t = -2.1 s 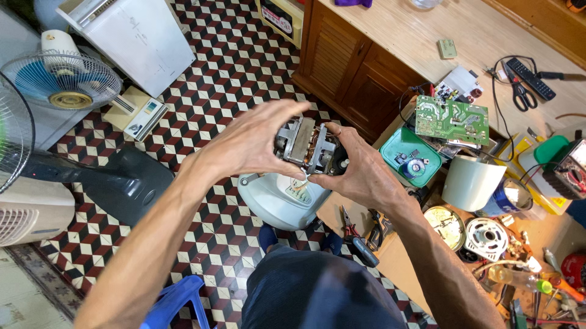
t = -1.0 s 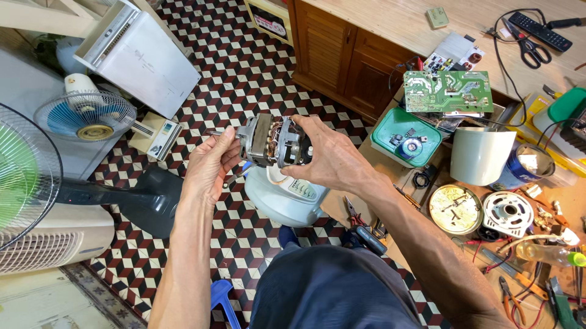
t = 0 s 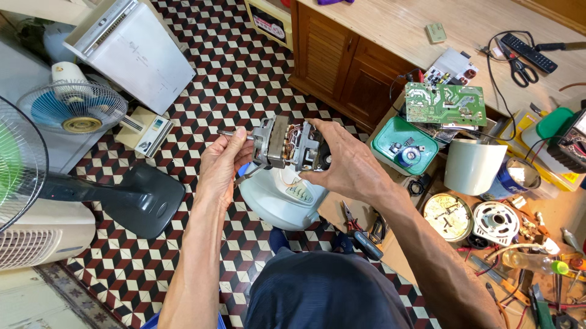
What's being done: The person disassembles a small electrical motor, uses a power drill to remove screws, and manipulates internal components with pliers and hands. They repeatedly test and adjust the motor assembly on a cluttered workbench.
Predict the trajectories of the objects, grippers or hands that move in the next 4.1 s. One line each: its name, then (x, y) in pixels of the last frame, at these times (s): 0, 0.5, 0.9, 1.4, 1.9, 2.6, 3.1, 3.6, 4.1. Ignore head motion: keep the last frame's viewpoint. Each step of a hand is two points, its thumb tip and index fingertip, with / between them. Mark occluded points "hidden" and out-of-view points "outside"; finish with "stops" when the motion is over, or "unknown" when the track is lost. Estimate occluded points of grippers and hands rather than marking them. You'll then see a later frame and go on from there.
fan motor with copper windings and shaft: (277, 142) (280, 143) (278, 142) (275, 143) (271, 138) (257, 140) (251, 139) (253, 142) (258, 143)
gray metal motor end cover: (311, 147) (316, 149) (325, 152) (317, 172) (318, 174) (309, 168) stops
left hand: (242, 131)/(249, 139) (241, 131)/(248, 139) (241, 131)/(248, 140) (239, 133)/(244, 141) (242, 127)/(246, 136) (234, 126)/(239, 126) (230, 129)/(235, 128) stops
right hand: (301, 181)/(315, 121) (306, 181)/(319, 123) (309, 181)/(335, 128) (299, 190)/(333, 155) (300, 194)/(331, 162) (329, 180)/(335, 164) (355, 163)/(352, 157) (312, 177)/(311, 171) (303, 176)/(303, 173)

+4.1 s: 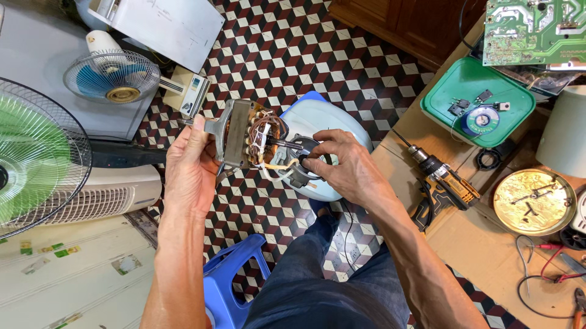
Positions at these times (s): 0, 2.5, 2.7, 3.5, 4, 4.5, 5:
fan motor with copper windings and shaft: (241, 134) hidden hidden (232, 120) (230, 126) (240, 125) (245, 127)
right hand: (307, 165)/(310, 158) outside/(584, 228) (585, 230)/(575, 227) (345, 165)/(341, 155) (303, 148)/(303, 133) (250, 174)/(284, 101) (251, 168)/(281, 98)

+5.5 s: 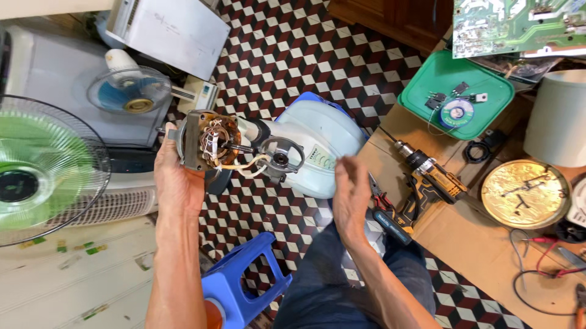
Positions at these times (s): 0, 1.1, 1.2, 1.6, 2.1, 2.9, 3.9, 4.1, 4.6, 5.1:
fan motor with copper windings and shaft: (207, 141) (205, 232) (211, 239) (257, 311) (438, 292) outside (545, 191) (541, 192) (543, 197) (538, 198)
gray metal motor end cover: (281, 157) (294, 237) (295, 249) (340, 323) outside (549, 306) (549, 278) (548, 278) (557, 281) (560, 282)
white fan stand with button panel: (309, 149) (321, 218) (331, 241) outside outside outside outside outside outside outside
left hand: (168, 128)/(185, 123) (153, 191)/(178, 205) (161, 198)/(184, 214) (227, 271)/(246, 278) (420, 286)/(435, 287) outside (541, 190)/(547, 200) (535, 189)/(541, 199) (532, 194)/(540, 203) (529, 195)/(535, 203)
right hand: (317, 170)/(331, 153) (242, 192)/(247, 166) (246, 204)/(254, 179) (318, 268)/(322, 250) outside outside (570, 303)/(578, 297) (570, 302)/(575, 297) (572, 295)/(582, 293) (571, 294)/(583, 290)

